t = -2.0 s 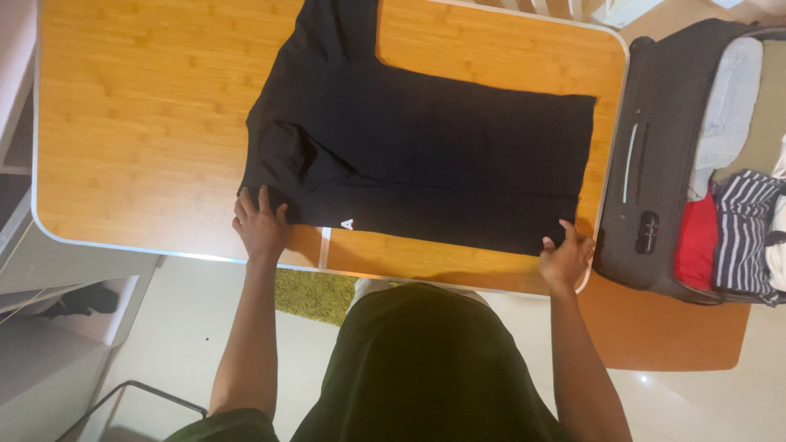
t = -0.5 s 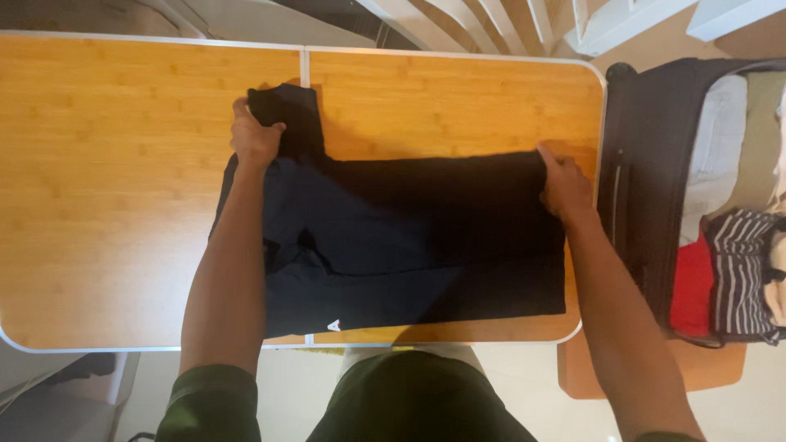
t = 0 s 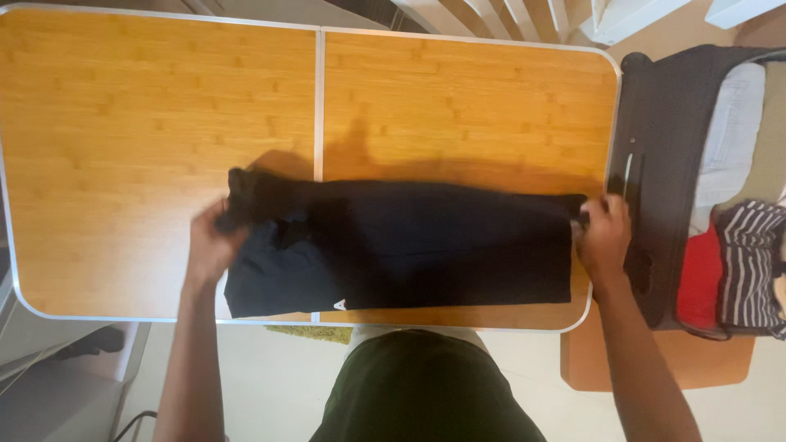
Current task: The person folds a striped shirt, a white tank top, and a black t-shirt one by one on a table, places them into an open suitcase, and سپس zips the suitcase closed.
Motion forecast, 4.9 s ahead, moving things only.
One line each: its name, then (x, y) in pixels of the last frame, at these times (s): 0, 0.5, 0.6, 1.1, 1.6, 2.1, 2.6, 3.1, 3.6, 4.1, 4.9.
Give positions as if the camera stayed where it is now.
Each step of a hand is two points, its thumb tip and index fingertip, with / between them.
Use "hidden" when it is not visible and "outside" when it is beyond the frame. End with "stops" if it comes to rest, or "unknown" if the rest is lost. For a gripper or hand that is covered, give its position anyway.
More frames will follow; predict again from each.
black t-shirt with white lettering: (399, 246) (408, 260) (410, 265) (399, 270) (379, 262) (378, 259) (367, 257) (350, 258) (335, 249) (341, 254) (353, 260)
left hand: (248, 227)/(246, 208) (312, 281)/(296, 273) (328, 288)/(316, 286) (317, 296)/(299, 284) (356, 281)/(348, 272) (495, 256)/(484, 244) (464, 255)/(448, 231) (453, 249)/(432, 235) (399, 263)/(388, 240) (412, 263)/(402, 245) (405, 279)/(405, 245)
right hand: (572, 220)/(582, 207) (570, 258)/(584, 244) (571, 259)/(590, 250) (548, 262)/(568, 264) (496, 263)/(509, 249) (511, 267)/(526, 259) (480, 272)/(497, 259) (455, 283)/(461, 264) (426, 271)/(437, 257) (429, 267)/(438, 259) (417, 292)/(419, 273)

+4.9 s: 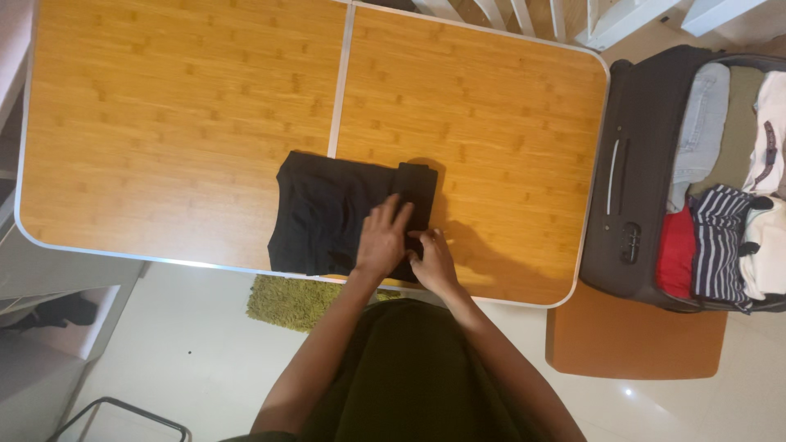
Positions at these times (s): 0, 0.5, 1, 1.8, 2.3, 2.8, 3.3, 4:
black t-shirt with white lettering: (351, 217) (343, 221) (323, 213) (327, 221) (292, 218) (285, 206) (292, 198) (295, 192)
left hand: (399, 236)/(400, 201) (396, 210)/(381, 199) (332, 216)/(321, 213) (342, 248)/(326, 211) (291, 220)/(283, 212) (276, 202)/(274, 169) (316, 184)/(309, 151) (312, 173)/(302, 143)
right hand: (410, 251)/(413, 234) (400, 237)/(406, 225) (353, 266)/(351, 246) (363, 236)/(368, 229) (306, 266)/(301, 234) (302, 261)/(292, 242) (283, 278)/(270, 243) (296, 267)/(278, 250)

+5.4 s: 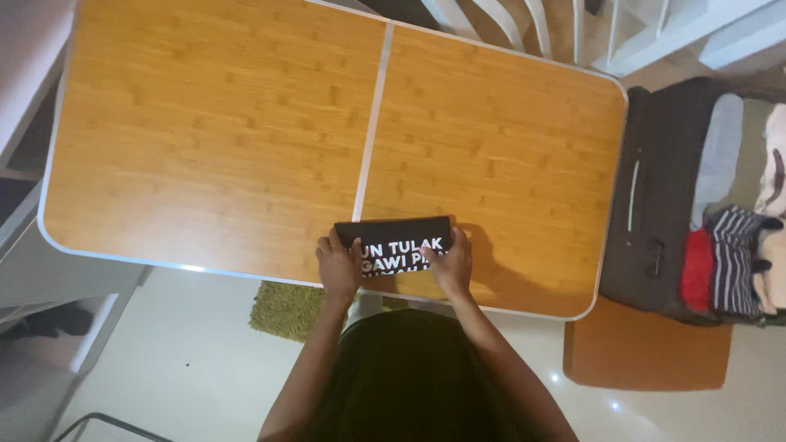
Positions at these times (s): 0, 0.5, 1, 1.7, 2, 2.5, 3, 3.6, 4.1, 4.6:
black t-shirt with white lettering: (394, 248) (422, 263) (517, 310) (757, 271) (743, 256) (711, 238) (699, 232) (667, 231) (700, 237) (735, 229)
dark brown suitcase: (706, 203) (706, 203) (706, 203) (706, 203) (706, 203) (706, 203) (706, 203) (706, 203) (706, 203) (679, 173)
left hand: (358, 240)/(332, 227) (388, 238)/(378, 234) (510, 289)/(505, 278) outside (765, 199)/(784, 178) (748, 194)/(776, 185) (708, 197)/(721, 189) (714, 237)/(716, 187) (726, 238)/(727, 190) (714, 278)/(739, 237)
right hand: (424, 246)/(451, 228) (454, 273)/(456, 264) (546, 324)/(545, 308) (747, 318)/(736, 308) (749, 296)/(779, 305) (691, 267)/(716, 264) (691, 266)/(713, 255) (637, 260)/(667, 240) (679, 264)/(700, 267) outside/(775, 323)

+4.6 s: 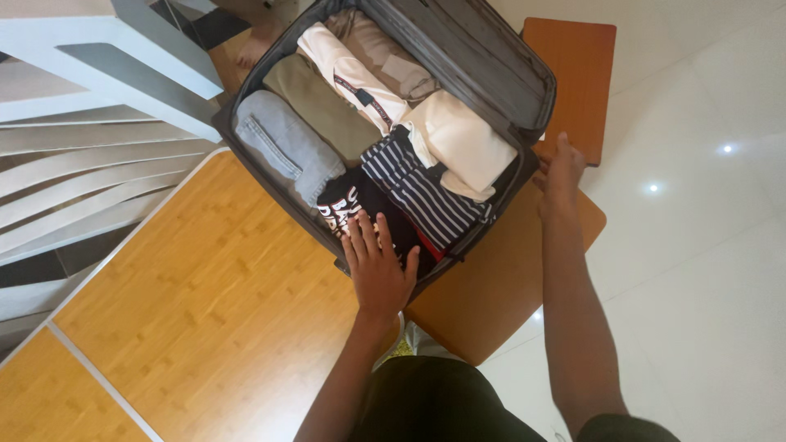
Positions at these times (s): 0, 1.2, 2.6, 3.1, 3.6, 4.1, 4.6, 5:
dark brown suitcase: (383, 138) (389, 138) (370, 155) (375, 159) (394, 153) (396, 150) (412, 151) (418, 140)
left hand: (415, 247)/(377, 215) (434, 262)/(369, 217) (412, 340)/(395, 311) (391, 338)/(386, 319) (386, 297)/(365, 273) (388, 288)/(348, 266) (404, 278)/(364, 261) (406, 274)/(368, 255)
right hand: (562, 134)/(555, 140) (544, 129)/(583, 94) (499, 263)/(476, 224) (491, 287)/(486, 247) (500, 283)/(512, 262) (610, 167)/(605, 150) (536, 71)/(522, 68) (535, 49)/(508, 45)

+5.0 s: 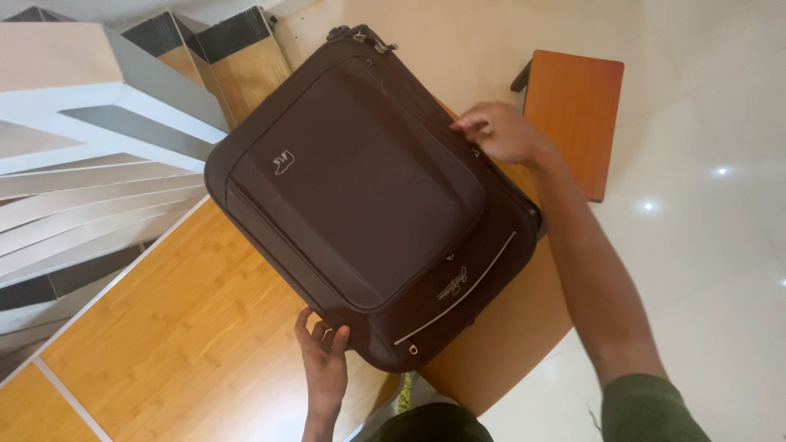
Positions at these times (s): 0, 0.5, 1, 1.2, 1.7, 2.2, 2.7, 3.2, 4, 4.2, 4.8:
dark brown suitcase: (371, 199) (370, 202) (376, 204) (373, 201) (372, 204) (383, 203) (389, 197) (415, 181) (386, 180) stops
left hand: (344, 331)/(312, 308) (336, 324)/(307, 306) (356, 322)/(316, 305) (359, 317)/(318, 300) (353, 315)/(312, 295) (374, 315)/(329, 295) (397, 324)/(348, 305) (472, 311)/(426, 292) (340, 245)/(305, 241) (334, 205)/(275, 207) (343, 210)/(278, 203)
right hand: (478, 138)/(455, 130) (479, 165)/(472, 156) (473, 152)/(470, 144) (472, 138)/(471, 135) (440, 91)/(434, 78) (372, 10)/(400, 25) (371, 12)/(382, 14) (354, 20)/(363, 8) (349, 20)/(350, 17) (350, 32)/(356, 23) (358, 21)/(367, 14)

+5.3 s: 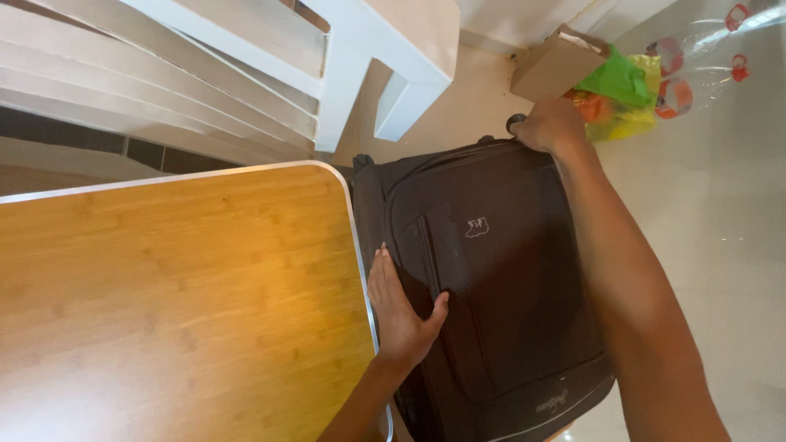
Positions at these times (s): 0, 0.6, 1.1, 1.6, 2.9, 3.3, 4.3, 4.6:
dark brown suitcase: (485, 289) (485, 290) (478, 288) (467, 305) (447, 312) (448, 307) (477, 329) (486, 335)
left hand: (443, 294)/(385, 250) (444, 296)/(387, 250) (443, 299)/(388, 251) (433, 303)/(394, 262) (362, 254)/(370, 246) (378, 281)/(370, 264) (387, 277)/(371, 246) (396, 289)/(379, 257)
right hand: (514, 127)/(536, 123) (516, 140)/(525, 135) (451, 153)/(449, 147) (352, 235)/(354, 234) (357, 311)/(363, 313) (359, 330)/(366, 327) (371, 327)/(377, 329) (375, 324)/(371, 320)

